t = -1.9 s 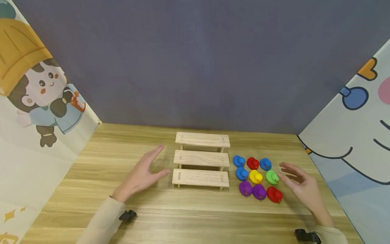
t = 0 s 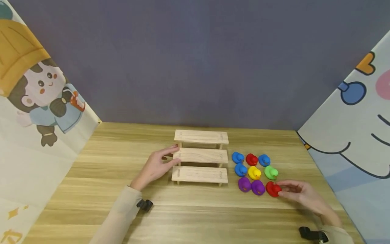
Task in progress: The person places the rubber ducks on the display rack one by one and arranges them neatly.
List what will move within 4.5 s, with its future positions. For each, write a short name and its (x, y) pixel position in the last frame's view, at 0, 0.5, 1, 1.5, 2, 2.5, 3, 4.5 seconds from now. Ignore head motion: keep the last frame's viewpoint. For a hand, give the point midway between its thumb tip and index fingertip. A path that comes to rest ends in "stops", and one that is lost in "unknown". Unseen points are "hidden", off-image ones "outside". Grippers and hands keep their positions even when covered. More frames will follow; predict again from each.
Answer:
red rubber duck: (273, 189) (272, 185) (269, 174) (264, 169) (258, 166) (253, 162) (248, 159) (229, 147)
right hand: (280, 190) (279, 184) (277, 174) (271, 169) (265, 167) (261, 162) (253, 159) (233, 146)

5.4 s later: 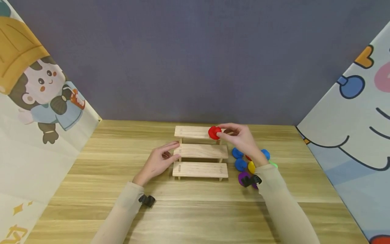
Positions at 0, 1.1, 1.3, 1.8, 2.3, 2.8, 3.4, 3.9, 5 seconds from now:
red rubber duck: (215, 133) (198, 130) (195, 129) (189, 130) stops
right hand: (219, 131) (201, 128) (198, 127) (191, 127) (189, 127) (189, 127) (191, 124) (197, 126) (216, 132)

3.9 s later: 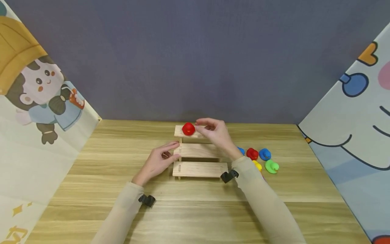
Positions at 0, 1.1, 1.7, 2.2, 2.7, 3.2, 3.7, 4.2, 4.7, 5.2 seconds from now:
right hand: (196, 125) (216, 132) (231, 134) (242, 138) (257, 144) (269, 150) (278, 154) (280, 160) (277, 165) (276, 166)

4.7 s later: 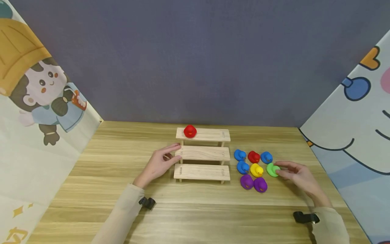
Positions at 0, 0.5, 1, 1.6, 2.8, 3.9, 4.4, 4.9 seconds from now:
green rubber duck: (273, 170) (273, 171) (272, 169) (273, 168) (263, 157) (248, 147) (243, 145) (237, 142)
right hand: (278, 168) (278, 169) (277, 169) (278, 167) (267, 155) (251, 144) (245, 141) (238, 139)

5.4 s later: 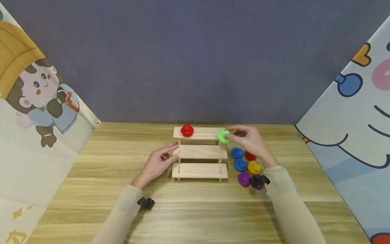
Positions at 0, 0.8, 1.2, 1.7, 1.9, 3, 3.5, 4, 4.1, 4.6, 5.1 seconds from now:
green rubber duck: (224, 136) (210, 133) (207, 131) (205, 131) (204, 131) stops
right hand: (228, 134) (214, 130) (210, 129) (207, 128) (205, 128) (201, 128) (202, 128) (207, 126) (208, 125) (224, 125) (236, 130)

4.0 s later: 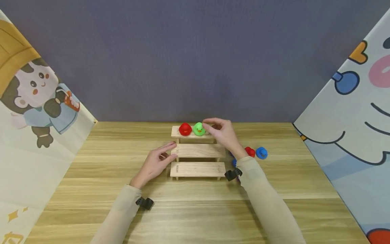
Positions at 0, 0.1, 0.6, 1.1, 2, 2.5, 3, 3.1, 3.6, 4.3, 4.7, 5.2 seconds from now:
right hand: (205, 124) (206, 123) (222, 124) (234, 129) (262, 139) (269, 144) (266, 149) (266, 150) (266, 151) (266, 150) (267, 148) (265, 145)

